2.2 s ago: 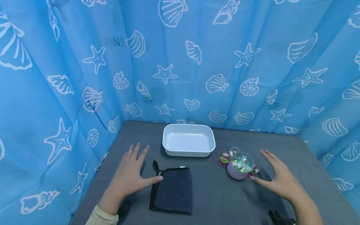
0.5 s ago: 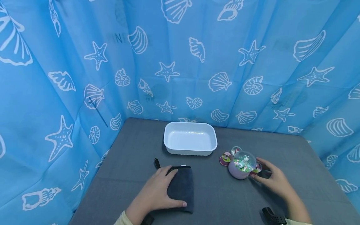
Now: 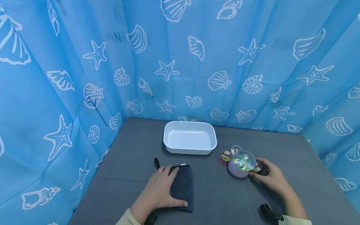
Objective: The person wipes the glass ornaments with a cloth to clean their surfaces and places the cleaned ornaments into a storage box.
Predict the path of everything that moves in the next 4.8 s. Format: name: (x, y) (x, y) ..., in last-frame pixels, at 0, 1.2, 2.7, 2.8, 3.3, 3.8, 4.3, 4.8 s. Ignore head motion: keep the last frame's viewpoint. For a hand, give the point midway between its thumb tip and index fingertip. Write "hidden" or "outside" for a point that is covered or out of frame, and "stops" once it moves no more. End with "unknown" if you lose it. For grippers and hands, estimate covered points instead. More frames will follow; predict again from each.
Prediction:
dark gray cleaning cloth: (181, 187) (183, 188) (182, 189) (182, 188) (180, 187) (181, 181) (183, 176) (187, 174)
small snow globe with pink base: (256, 167) (257, 168) (261, 180) (260, 180) (246, 182) (233, 182) (224, 180) (215, 178)
left hand: (187, 183) (188, 187) (187, 189) (187, 189) (186, 187) (186, 182) (190, 179) (196, 176)
right hand: (255, 166) (256, 169) (261, 180) (260, 181) (245, 182) (234, 183) (225, 180) (216, 178)

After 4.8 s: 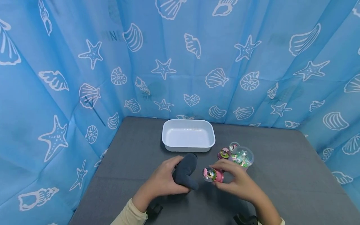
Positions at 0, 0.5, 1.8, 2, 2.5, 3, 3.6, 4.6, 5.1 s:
dark gray cleaning cloth: (184, 172) (186, 171) (184, 167) (184, 164) (183, 157) (182, 159) stops
small snow globe with pink base: (213, 175) (206, 173) (198, 166) (199, 163) (198, 157) (196, 158) stops
left hand: (194, 173) (197, 173) (197, 167) (197, 164) (196, 158) (194, 159) stops
right hand: (215, 176) (208, 174) (203, 166) (204, 163) (209, 158) (207, 158) (204, 158) stops

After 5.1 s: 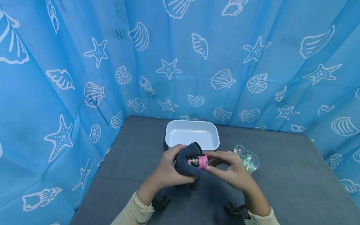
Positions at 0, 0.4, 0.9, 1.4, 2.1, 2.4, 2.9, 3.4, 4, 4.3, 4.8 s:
small snow globe with pink base: (199, 162) (198, 161) (198, 161) (198, 162) (196, 162) (197, 162) (197, 162) (198, 161) (216, 156) (212, 158) (210, 163)
right hand: (209, 162) (208, 160) (208, 164) (208, 163) (207, 164) (208, 164) (207, 164) (208, 162) (220, 148) (215, 152) (210, 163)

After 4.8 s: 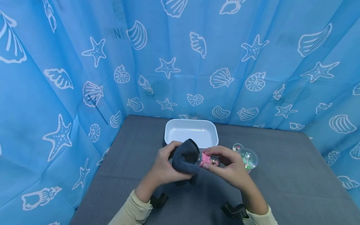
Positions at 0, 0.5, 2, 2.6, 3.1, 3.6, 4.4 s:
small snow globe with pink base: (209, 161) (208, 163) (199, 164) (198, 161) (196, 159) stops

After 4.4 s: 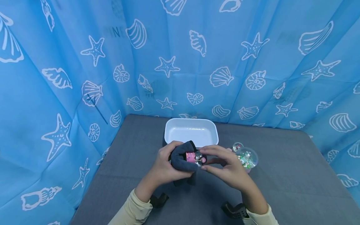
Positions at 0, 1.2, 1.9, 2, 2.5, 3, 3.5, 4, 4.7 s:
dark gray cleaning cloth: (181, 160) (182, 160) (182, 161) (182, 161) (182, 162) (180, 166) (180, 164) (177, 163) (172, 166)
small snow globe with pink base: (196, 158) (197, 159) (196, 160) (197, 160) (196, 161) (194, 165) (198, 162) (206, 152) (193, 144)
left hand: (194, 159) (195, 160) (195, 160) (196, 161) (196, 162) (192, 165) (190, 165) (185, 162) (180, 164)
right hand: (205, 161) (206, 161) (204, 160) (205, 160) (205, 161) (203, 164) (208, 160) (213, 150) (197, 140)

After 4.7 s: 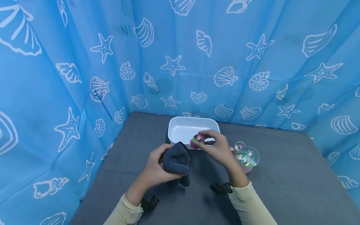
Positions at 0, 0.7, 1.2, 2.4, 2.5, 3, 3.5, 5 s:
small snow globe with pink base: (197, 141) (185, 134) (181, 134) (180, 137) stops
right hand: (201, 138) (187, 131) (182, 132) (182, 135) (182, 135) (186, 137) (197, 144) (257, 152)

